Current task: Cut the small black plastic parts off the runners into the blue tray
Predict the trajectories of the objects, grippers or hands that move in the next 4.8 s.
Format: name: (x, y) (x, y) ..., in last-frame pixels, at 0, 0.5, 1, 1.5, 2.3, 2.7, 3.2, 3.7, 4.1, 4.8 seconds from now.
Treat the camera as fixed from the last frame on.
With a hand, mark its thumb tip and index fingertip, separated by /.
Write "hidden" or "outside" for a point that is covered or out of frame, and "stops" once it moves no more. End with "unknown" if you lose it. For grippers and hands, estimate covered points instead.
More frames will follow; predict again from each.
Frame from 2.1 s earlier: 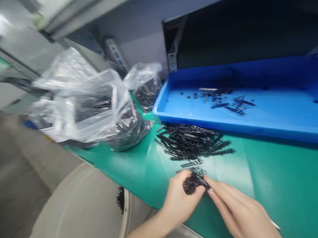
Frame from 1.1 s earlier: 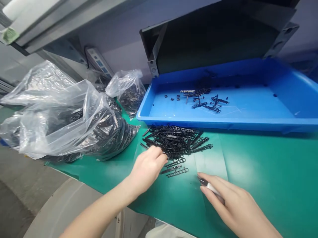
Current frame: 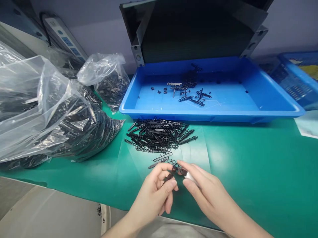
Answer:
white-handled craft knife: (190, 177) (183, 179) (181, 179) (193, 176) (184, 177) (182, 179) (182, 181) (179, 181) (185, 173) (193, 178)
bunch of black plastic strips: (170, 175) (172, 173) (171, 171) (160, 154) (165, 170) (164, 171) (163, 173) (162, 174) (146, 165) (166, 181)
left hand: (174, 175)/(173, 170) (173, 173)/(172, 171) (169, 171)/(169, 172) (160, 156)/(160, 155) (177, 171)/(172, 169) (175, 172)/(172, 170) (174, 174)/(171, 171) (170, 172)/(169, 176) (155, 163)/(153, 166) (179, 185)/(173, 185)
right hand: (185, 177)/(176, 163) (183, 180)/(172, 169) (182, 178)/(173, 167) (184, 174)/(179, 161) (184, 179)/(173, 168) (182, 180)/(172, 169) (181, 182)/(171, 170) (180, 181)/(171, 170) (184, 174)/(176, 164) (178, 173)/(176, 181)

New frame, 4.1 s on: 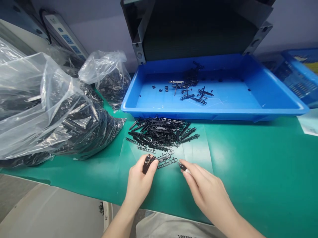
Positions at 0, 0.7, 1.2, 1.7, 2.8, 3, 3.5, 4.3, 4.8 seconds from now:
white-handled craft knife: (188, 171) (196, 176) (188, 176) (186, 177) (200, 176) (199, 177) (187, 178) (184, 178) (185, 167)
bunch of black plastic strips: (148, 163) (169, 178) (166, 169) (166, 169) (169, 178) (168, 172) (165, 170) (163, 173) (141, 161)
left hand: (157, 161)/(156, 163) (182, 183)/(176, 183) (178, 170)/(175, 167) (178, 170)/(175, 169) (182, 186)/(178, 184) (183, 177)/(178, 175) (179, 171)/(173, 168) (177, 171)/(173, 171) (152, 158)/(152, 160)
right hand: (187, 172)/(179, 162) (181, 171)/(179, 179) (188, 178)/(177, 167) (186, 178)/(177, 167) (185, 171)/(183, 178) (186, 173)/(179, 169) (187, 179)/(175, 166) (185, 178)/(175, 168) (183, 164)/(176, 157)

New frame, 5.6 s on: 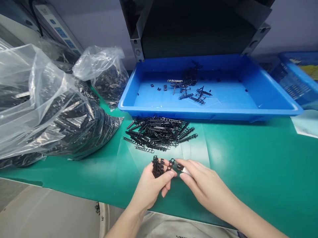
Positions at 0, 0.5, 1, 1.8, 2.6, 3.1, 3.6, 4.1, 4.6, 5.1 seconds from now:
white-handled craft knife: (186, 171) (181, 176) (180, 174) (192, 175) (183, 175) (181, 178) (186, 171) (194, 174) (203, 170) (190, 172)
bunch of black plastic strips: (158, 168) (159, 170) (156, 169) (165, 176) (161, 171) (161, 173) (149, 160) (157, 156) (160, 166) (163, 164)
left hand: (173, 170)/(169, 168) (172, 171)/(169, 169) (165, 167)/(163, 166) (173, 180)/(169, 180) (176, 170)/(172, 168) (175, 173)/(170, 173) (158, 158)/(155, 154) (162, 155)/(163, 153) (173, 166)/(171, 165) (177, 168)/(176, 176)
right hand: (182, 173)/(174, 163) (182, 177)/(171, 166) (181, 175)/(172, 164) (181, 170)/(183, 181) (184, 175)/(173, 165) (183, 179)/(171, 166) (186, 174)/(176, 161) (185, 171)/(178, 161) (189, 163)/(188, 172) (189, 172)/(178, 162)

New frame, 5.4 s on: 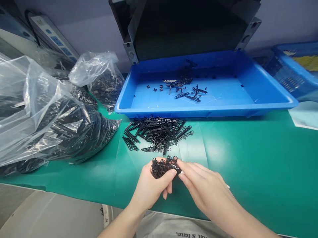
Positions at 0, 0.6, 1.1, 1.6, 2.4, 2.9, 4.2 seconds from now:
white-handled craft knife: (182, 173) (181, 173) (187, 169) (196, 170) (185, 176) (185, 174) (206, 167)
bunch of black plastic strips: (161, 168) (162, 169) (156, 166) (166, 170) (163, 170) (163, 170) (149, 163)
left hand: (174, 169)/(172, 169) (174, 166)/(173, 168) (169, 164)/(168, 160) (181, 174)/(177, 175) (178, 172)/(176, 174) (174, 169)/(172, 172) (163, 163)/(161, 164)
right hand: (183, 173)/(173, 162) (183, 172)/(173, 162) (185, 169)/(180, 164) (185, 170)/(180, 162) (186, 177)/(174, 165) (186, 175)/(176, 164) (189, 159)/(187, 170)

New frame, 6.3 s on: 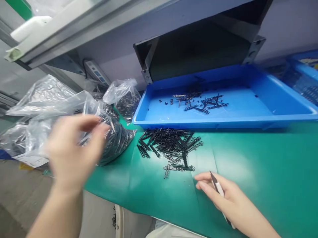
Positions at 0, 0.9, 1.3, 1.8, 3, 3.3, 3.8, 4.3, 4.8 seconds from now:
white-handled craft knife: (220, 190) (193, 182) (191, 184) (189, 184) (206, 179) (208, 181) (207, 183) stops
bunch of black plastic strips: hidden (178, 166) (181, 177) (180, 176) (166, 176) (167, 176) (171, 173) (176, 174) (174, 171)
left hand: (110, 131)/(119, 130) (178, 171)/(175, 164) (182, 181)/(181, 175) (182, 179)/(182, 176) (168, 168)/(176, 172) (167, 169)/(176, 171) (169, 168)/(179, 168) (171, 173)/(182, 176) (172, 171)/(177, 176)
right hand: (199, 181)/(195, 183) (192, 183)/(182, 169) (191, 187)/(180, 174) (191, 187)/(178, 173) (196, 175)/(195, 177) (197, 177)/(195, 179) (197, 178)/(194, 178) stops

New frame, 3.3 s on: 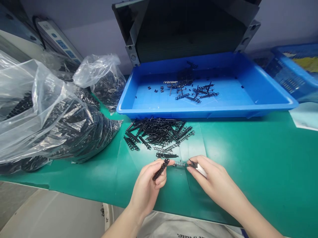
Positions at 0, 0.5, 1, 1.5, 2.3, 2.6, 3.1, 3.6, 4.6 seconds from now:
white-handled craft knife: (201, 170) (200, 171) (201, 172) (203, 172) (193, 171) (188, 175) (184, 177) (183, 150) (201, 163)
bunch of black plastic strips: (161, 169) (165, 165) (170, 166) (168, 163) (165, 172) (165, 174) (163, 176) (150, 169) (150, 161)
black ladder-shaped plastic strip: (181, 165) (178, 166) (180, 168) (179, 168) (178, 166) (178, 168) (175, 169) hidden hidden
black ladder-shaped plastic strip: hidden hidden hidden hidden hidden hidden hidden (174, 146) (175, 168)
left hand: (160, 162)/(170, 163) (162, 160)/(173, 159) (165, 166)/(176, 168) (166, 164)/(170, 167) (178, 170)/(179, 167) (178, 169)/(177, 168) (178, 169)/(174, 170) (158, 162)/(158, 163) (161, 173)/(158, 162)
right hand: (191, 166)/(189, 168) (190, 167)/(187, 168) (190, 168)/(187, 169) (191, 169)/(186, 167) (192, 172)/(180, 162) (187, 177)/(175, 168) (184, 178)/(173, 166) (183, 148)/(174, 144) (187, 165)/(189, 173)

